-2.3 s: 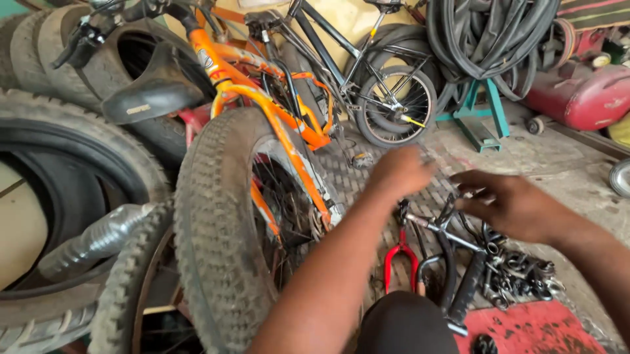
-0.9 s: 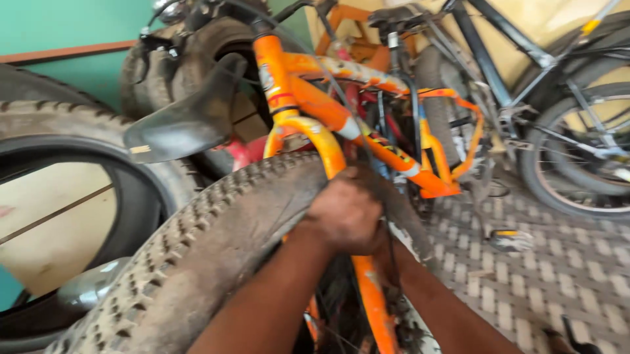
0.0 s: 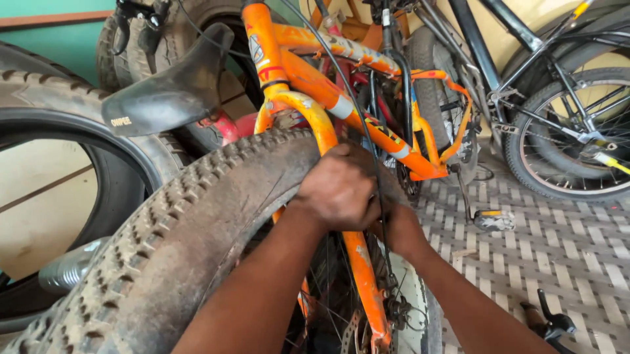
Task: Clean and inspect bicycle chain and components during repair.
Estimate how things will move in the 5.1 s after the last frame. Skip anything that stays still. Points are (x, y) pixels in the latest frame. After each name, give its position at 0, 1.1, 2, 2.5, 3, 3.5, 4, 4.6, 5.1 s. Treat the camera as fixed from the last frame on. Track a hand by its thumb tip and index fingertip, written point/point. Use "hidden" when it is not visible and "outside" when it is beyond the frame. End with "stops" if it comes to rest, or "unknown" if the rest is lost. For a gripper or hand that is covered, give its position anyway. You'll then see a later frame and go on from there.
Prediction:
dark brown cloth rag: hidden (519, 232) hidden hidden outside outside outside outside outside
right hand: (370, 228)/(371, 215) outside unknown

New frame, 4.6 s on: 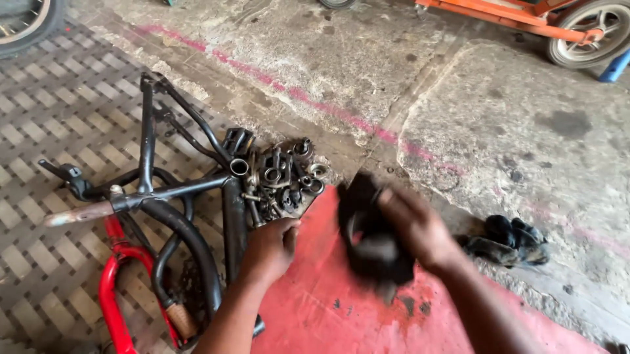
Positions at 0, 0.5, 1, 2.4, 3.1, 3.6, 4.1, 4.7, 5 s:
dark brown cloth rag: (372, 241) (333, 251) (319, 270) (403, 264) (404, 186) (393, 167) (441, 171) (360, 220) (349, 323)
left hand: (296, 229)/(299, 223) (263, 283)/(262, 274) (277, 256)/(283, 241) (343, 271)/(332, 247) (320, 290)/(320, 259) unknown
right hand: (382, 203)/(385, 187) (303, 271)/(313, 232) (297, 298)/(292, 263) (375, 282)/(380, 248) (382, 197)/(379, 172) (366, 168)/(367, 144) (422, 183)/(426, 159) (342, 250)/(339, 214) (352, 329)/(333, 308)

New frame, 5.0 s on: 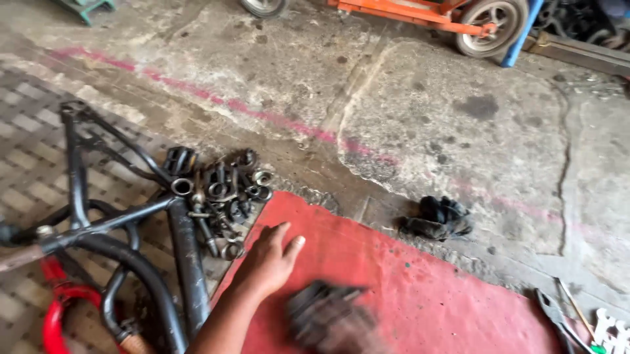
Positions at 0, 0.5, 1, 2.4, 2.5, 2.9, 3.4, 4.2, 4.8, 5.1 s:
dark brown cloth rag: (320, 310) (306, 319) (462, 267) (364, 343) (376, 324) (337, 268) (307, 247) (372, 279) (375, 246) (302, 276)
left hand: (298, 238)/(283, 222) (298, 293)/(287, 253) (266, 293)/(257, 249) (353, 278)/(313, 243) (374, 291)/(331, 258) (370, 238)/(330, 229) (348, 246)/(316, 225) (427, 305)/(403, 270) (407, 250)/(380, 222) (334, 276)/(291, 260)
right hand: (325, 316)/(305, 300) (316, 333)/(307, 308) (435, 286)/(434, 243) (451, 255)/(443, 247) (439, 257)/(438, 246) (438, 259)/(447, 230) (447, 256)/(458, 225) (456, 255)/(461, 229) stops

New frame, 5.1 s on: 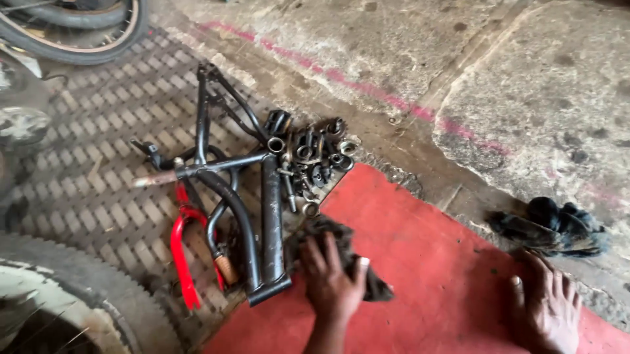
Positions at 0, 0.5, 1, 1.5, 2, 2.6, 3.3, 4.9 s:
dark brown cloth rag: (333, 251) (341, 244) (340, 220) (406, 208) (462, 301) outside outside outside
left hand: (364, 260)/(327, 233) (380, 254)/(347, 226) (372, 228)/(340, 199) (437, 231)/(420, 193) (444, 304)/(439, 285) unknown
right hand: (510, 280)/(523, 251) (500, 282)/(521, 252) (498, 277)/(525, 249) (493, 273)/(517, 244) (511, 257)/(513, 241) outside/(464, 341) outside/(514, 313) outside

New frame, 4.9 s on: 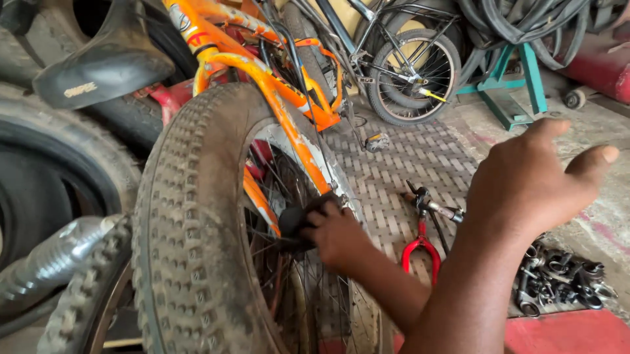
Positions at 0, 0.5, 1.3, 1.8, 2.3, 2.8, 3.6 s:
dark brown cloth rag: (305, 220) (337, 220) stops
left hand: (626, 164)/(564, 131) outside/(583, 135) outside outside outside outside outside
right hand: (322, 232)/(302, 220) (448, 325)/(429, 300) outside outside outside outside outside

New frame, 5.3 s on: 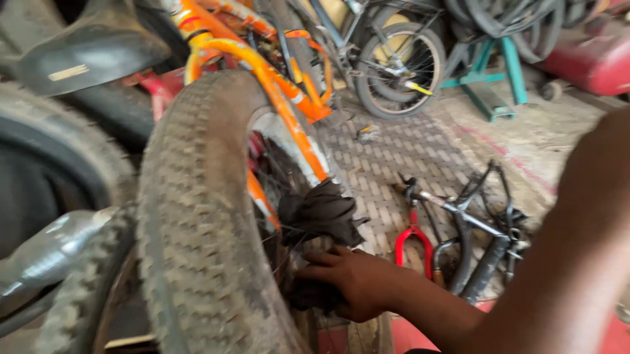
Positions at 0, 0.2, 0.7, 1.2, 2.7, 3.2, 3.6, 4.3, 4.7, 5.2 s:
right hand: (344, 306)/(300, 268) (375, 282)/(353, 230) outside outside outside outside outside outside outside outside

